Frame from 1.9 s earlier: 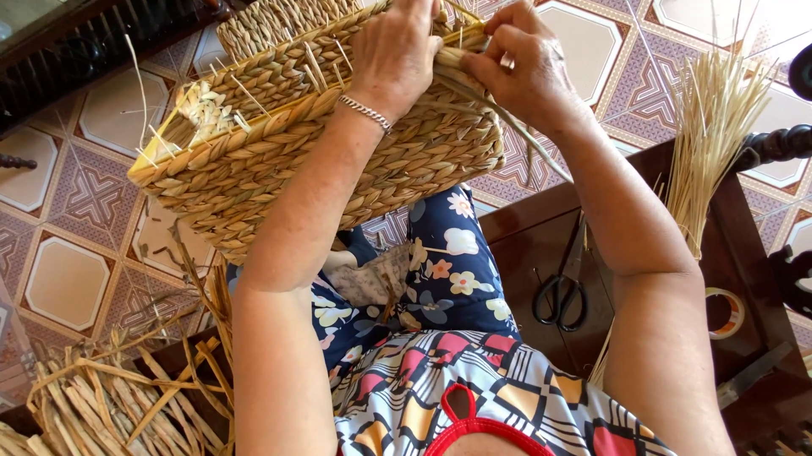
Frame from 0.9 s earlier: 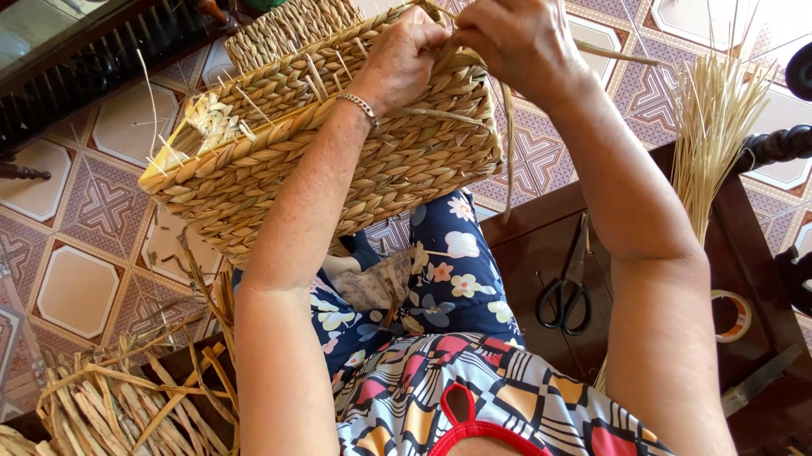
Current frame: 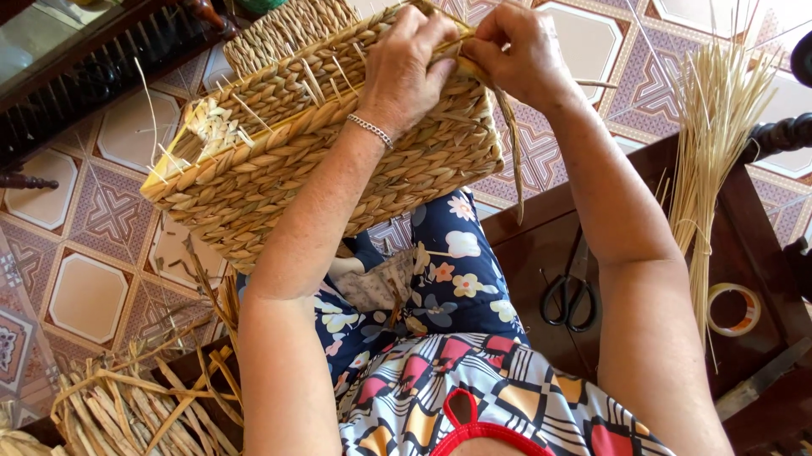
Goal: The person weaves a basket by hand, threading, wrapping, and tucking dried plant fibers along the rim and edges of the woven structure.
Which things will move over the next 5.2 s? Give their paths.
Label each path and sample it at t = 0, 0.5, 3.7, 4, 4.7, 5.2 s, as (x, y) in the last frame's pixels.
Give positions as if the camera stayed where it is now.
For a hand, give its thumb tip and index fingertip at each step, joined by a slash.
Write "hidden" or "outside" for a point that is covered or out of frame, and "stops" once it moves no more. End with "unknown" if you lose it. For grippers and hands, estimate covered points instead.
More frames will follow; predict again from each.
rectangular woven basket: (324, 139) (320, 140) (370, 119) (371, 115) (279, 167) (270, 156)
dried plant fiber strand: (510, 127) (521, 144) (515, 186) stops
long dried plant fiber strand: hidden hidden hidden hidden (327, 286) (549, 115)
short dried plant fiber strand: (577, 82) (562, 77) hidden hidden hidden (492, 64)
left hand: (457, 60)/(450, 34) (444, 44)/(433, 43) unknown
right hand: (468, 43)/(485, 43) (467, 56)/(481, 58) (391, 52)/(388, 41) (394, 34)/(388, 13) (413, 74)/(401, 65) (538, 4)/(547, 2)

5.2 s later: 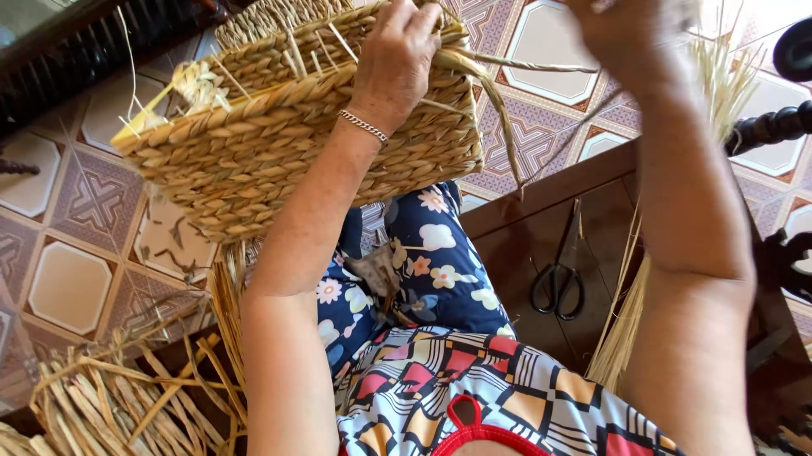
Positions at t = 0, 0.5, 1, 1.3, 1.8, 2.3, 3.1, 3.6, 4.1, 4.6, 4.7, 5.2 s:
rectangular woven basket: (304, 120) (307, 63) (309, 65) (305, 72) (299, 69) (303, 67) (303, 64) (301, 67) (299, 71) (303, 57) stops
dried plant fiber strand: (504, 120) (506, 119) (510, 132) (497, 106) (569, 80) (508, 25) (455, 42) (446, 44) (451, 48) (450, 46) (448, 42) (451, 49)
long dried plant fiber strand: (577, 127) (581, 53) (599, 19) (584, 12) (607, 35) (624, 55) (584, 76) (583, 82) (572, 114) (578, 113) (577, 119) (551, 110)
short dried plant fiber strand: (533, 66) (545, 38) (558, 31) (534, 41) (535, 43) hidden hidden hidden hidden hidden hidden hidden
left hand: (441, 34)/(436, 9) (438, 24)/(429, 28) outside (439, 3)/outside outside/(448, 6) (461, 12)/(454, 4) (453, 6)/(467, 2) (448, 15)/(466, 1) (451, 14)/(457, 11) (464, 8)/(465, 6) (464, 6)/(467, 3) outside
right hand: (591, 15)/(600, 15) outside/(478, 3) (464, 13)/(471, 14) (476, 111)/(501, 75) (570, 154)/(574, 157) (529, 21)/outside (460, 49)/(474, 32) (455, 46)/(462, 27) (499, 27)/(489, 9) (485, 11)/(484, 13) (484, 13)/(481, 18) (494, 14)/(494, 21)

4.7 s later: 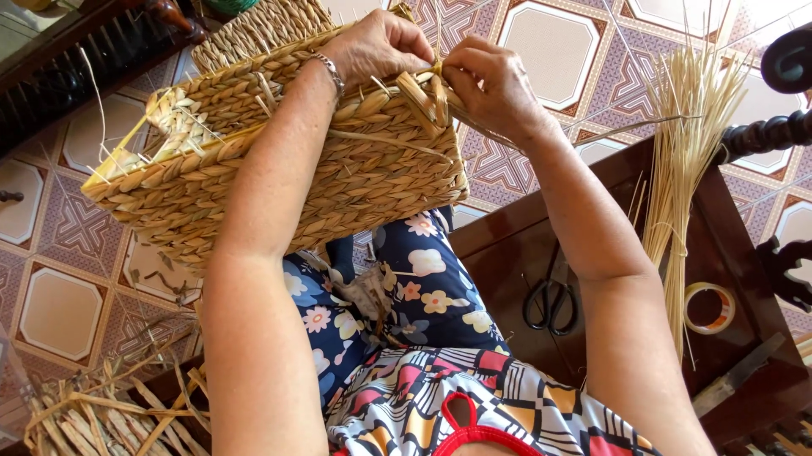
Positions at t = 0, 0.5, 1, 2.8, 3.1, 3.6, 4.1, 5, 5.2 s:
rectangular woven basket: (283, 139) (287, 142) (292, 142) (288, 139) (290, 140) (294, 147) (269, 153) (315, 143) (358, 129)
dried plant fiber strand: (419, 96) (423, 101) (454, 73) (513, 37) (503, 34) (461, 65) (429, 63) (360, 221) (367, 214)
long dried plant fiber strand: (558, 146) (531, 141) (502, 132) (531, 126) (535, 132) (482, 111) (433, 92) (311, 185) (339, 170)
left hand: (427, 63)/(429, 59) (430, 51)/(423, 54) (439, 111)/(438, 72) (434, 67)/(429, 70) (421, 66)/(424, 68) (443, 66)/(430, 82) (350, 80)/(339, 97) (165, 219)/(174, 225) (228, 176)/(232, 182)
right hand: (447, 69)/(445, 73) (456, 66)/(458, 71) (486, 32)/(490, 42) unknown

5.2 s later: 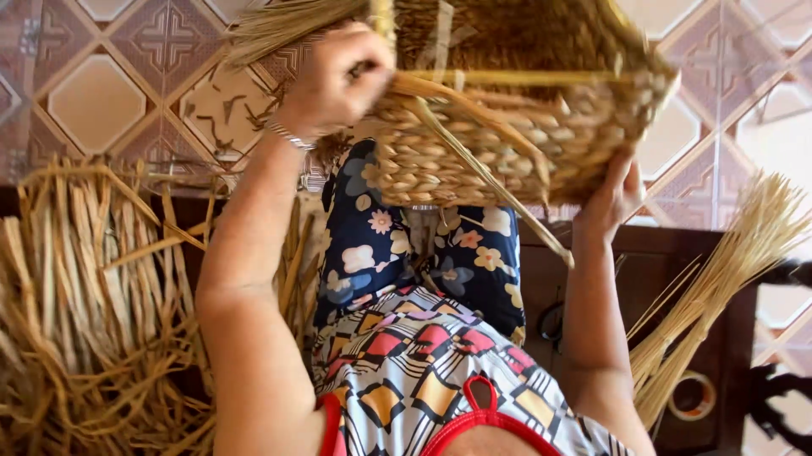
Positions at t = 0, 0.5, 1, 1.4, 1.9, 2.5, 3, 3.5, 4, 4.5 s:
rectangular woven basket: (507, 89) (498, 87) (487, 86) (492, 82) (498, 87) (500, 93) (502, 95) (509, 97) (517, 102) (515, 103)
dried plant fiber strand: (482, 171) (474, 172) (466, 188) (462, 170) (507, 199) (559, 115) (509, 104) (540, 125) (560, 115) (553, 117)
long dried plant fiber strand: (482, 117) (453, 110) (438, 99) (442, 86) (454, 110) (502, 129) (485, 153) (475, 164) (479, 151) (539, 147)
left hand: (378, 66)/(379, 73) (395, 75)/(411, 70) (427, 124)/(417, 102) (416, 95)/(408, 95) (425, 62)/(419, 54) (432, 104)/(453, 80) (447, 105)/(440, 101) (447, 85)/(435, 91) (448, 84)/(446, 80) (453, 93)/(448, 92)
right hand: (626, 154)/(605, 160) (463, 125)/(481, 87) (460, 90)/(461, 95) (441, 94)/(471, 85) (456, 111)/(473, 114) (508, 105)/(522, 107) (484, 89)/(505, 89) (471, 116)/(499, 125) (520, 178)/(510, 152) (621, 156)/(622, 161)

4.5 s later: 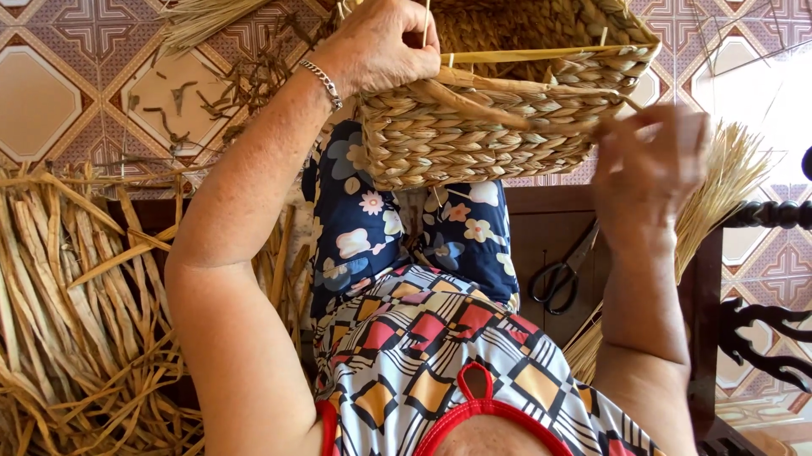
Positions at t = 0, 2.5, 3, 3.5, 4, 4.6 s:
dried plant fiber strand: (533, 89) (469, 131) (504, 132) (524, 160) (525, 157) (535, 158)
long dried plant fiber strand: (520, 120) hidden (435, 50) (454, 51) (450, 81) (445, 55)
right hand: (601, 128)/(602, 132) (466, 130)/(470, 120) (495, 101)/(530, 73) (457, 120)/(451, 91) (444, 123)/(443, 89) (451, 130)/(442, 108)

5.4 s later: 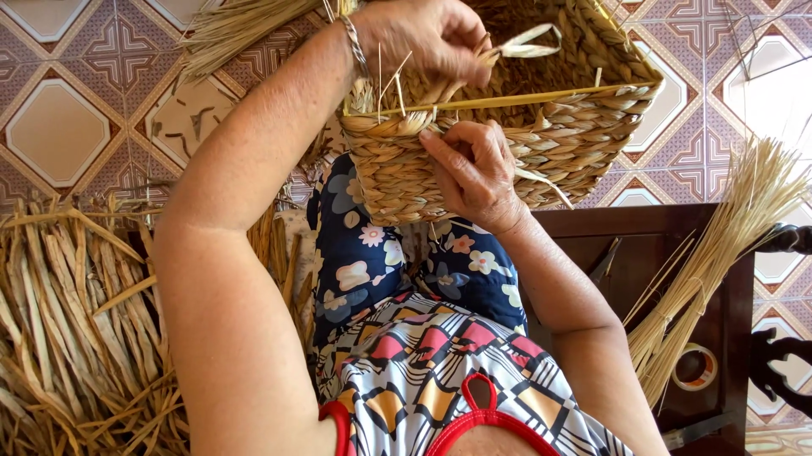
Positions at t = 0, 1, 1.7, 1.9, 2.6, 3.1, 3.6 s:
rectangular woven basket: (488, 101) (487, 102) (482, 100) (480, 94) (478, 87) (468, 83) (467, 75)
dried plant fiber strand: (514, 171) (512, 169) (477, 167) (477, 167) (477, 167) (477, 167) (465, 150)
long dried plant fiber strand: (488, 53) (469, 77) (482, 100) (478, 84) (463, 95) (472, 81) (527, 112)
left hand: (480, 72)/(479, 57) (447, 92)/(439, 95) (478, 88)/(497, 52) (494, 56)/(509, 27) (414, 106)/(402, 83) (395, 90)/(387, 59) (467, 82)/(448, 82)
right hand: (436, 150)/(424, 132) (435, 153)/(421, 134) (500, 117)/(509, 102) (476, 122)/(488, 88) (481, 97)/(491, 100) (490, 71)/(535, 100) (464, 202)/(509, 212)

